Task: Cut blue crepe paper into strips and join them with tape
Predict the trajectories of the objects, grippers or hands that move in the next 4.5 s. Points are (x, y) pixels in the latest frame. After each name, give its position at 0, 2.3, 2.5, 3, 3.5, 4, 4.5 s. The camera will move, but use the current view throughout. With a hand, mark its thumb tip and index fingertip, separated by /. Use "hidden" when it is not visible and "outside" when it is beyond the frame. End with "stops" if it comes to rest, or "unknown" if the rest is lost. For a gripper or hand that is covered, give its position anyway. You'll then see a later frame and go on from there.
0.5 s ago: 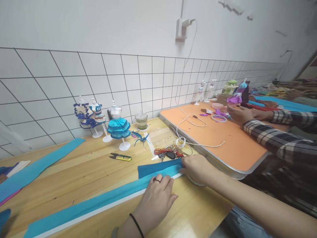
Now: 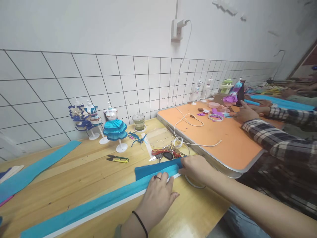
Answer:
white tape backing strip: (106, 210) (106, 210) (106, 210) (106, 210) (106, 210) (106, 210) outside
left hand: (178, 196)/(174, 181) outside/(61, 234) outside/(53, 235) outside/(65, 227) outside/(47, 234) outside outside
right hand: (181, 170)/(186, 168) (143, 226)/(125, 214) (137, 224)/(117, 216) (121, 230)/(113, 210) outside/(66, 233) outside outside

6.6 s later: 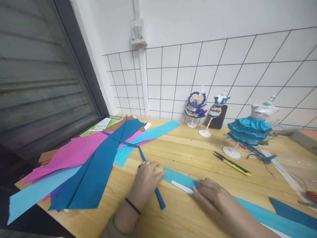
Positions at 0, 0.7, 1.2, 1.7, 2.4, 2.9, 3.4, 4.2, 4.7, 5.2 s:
narrow dark blue crepe paper strip: (141, 154) (141, 154) (141, 154) (141, 154) (137, 153) (186, 205) outside (217, 235) (196, 222) (197, 215)
white tape backing strip: (184, 188) hidden hidden (231, 212) (231, 212) (231, 212) (231, 212) (213, 200) (233, 208) (233, 208)
left hand: (163, 172)/(161, 166) (150, 161)/(148, 157) (147, 162)/(146, 158) (145, 163)/(146, 157) (128, 152)/(125, 145) (185, 189)/(180, 201) (203, 234)/(199, 236) (205, 230)/(200, 234) (185, 217)/(189, 221) (184, 212)/(187, 210)

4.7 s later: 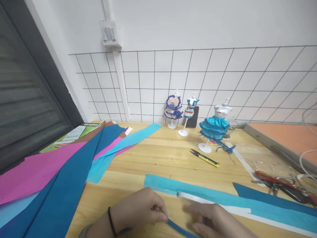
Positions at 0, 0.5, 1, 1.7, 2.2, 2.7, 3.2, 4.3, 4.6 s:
narrow dark blue crepe paper strip: (175, 227) (177, 221) (174, 222) (150, 206) (146, 196) (146, 192) (145, 187) stops
left hand: (166, 224)/(169, 227) (164, 219)/(167, 215) (160, 229)/(171, 197) (143, 202)/(157, 180) (143, 186)/(150, 168) (142, 186)/(151, 171) (140, 179)/(146, 166) (139, 182)/(148, 169) (139, 181)/(148, 169)
right hand: (194, 224)/(186, 222) (194, 228)/(204, 236) unknown

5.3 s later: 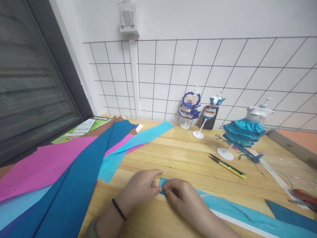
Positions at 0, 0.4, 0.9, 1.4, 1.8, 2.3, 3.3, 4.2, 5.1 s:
narrow dark blue crepe paper strip: (163, 193) (166, 193) (171, 194) (180, 196) (186, 191) (175, 197) (177, 197) (176, 196) (204, 210)
left hand: (159, 188)/(164, 174) (159, 188)/(163, 173) (159, 188)/(163, 173) (159, 189)/(163, 173) (158, 189)/(161, 170) (157, 188)/(160, 162) (158, 188)/(160, 164) (158, 187)/(161, 166) (183, 216)/(188, 207)
right hand: (169, 190)/(164, 197) (168, 187)/(165, 194) (169, 179)/(166, 181) (172, 176)/(171, 180) (178, 176)/(178, 178) (186, 198)/(192, 208) (188, 199)/(197, 206) (189, 199)/(197, 204) (199, 199)/(200, 202)

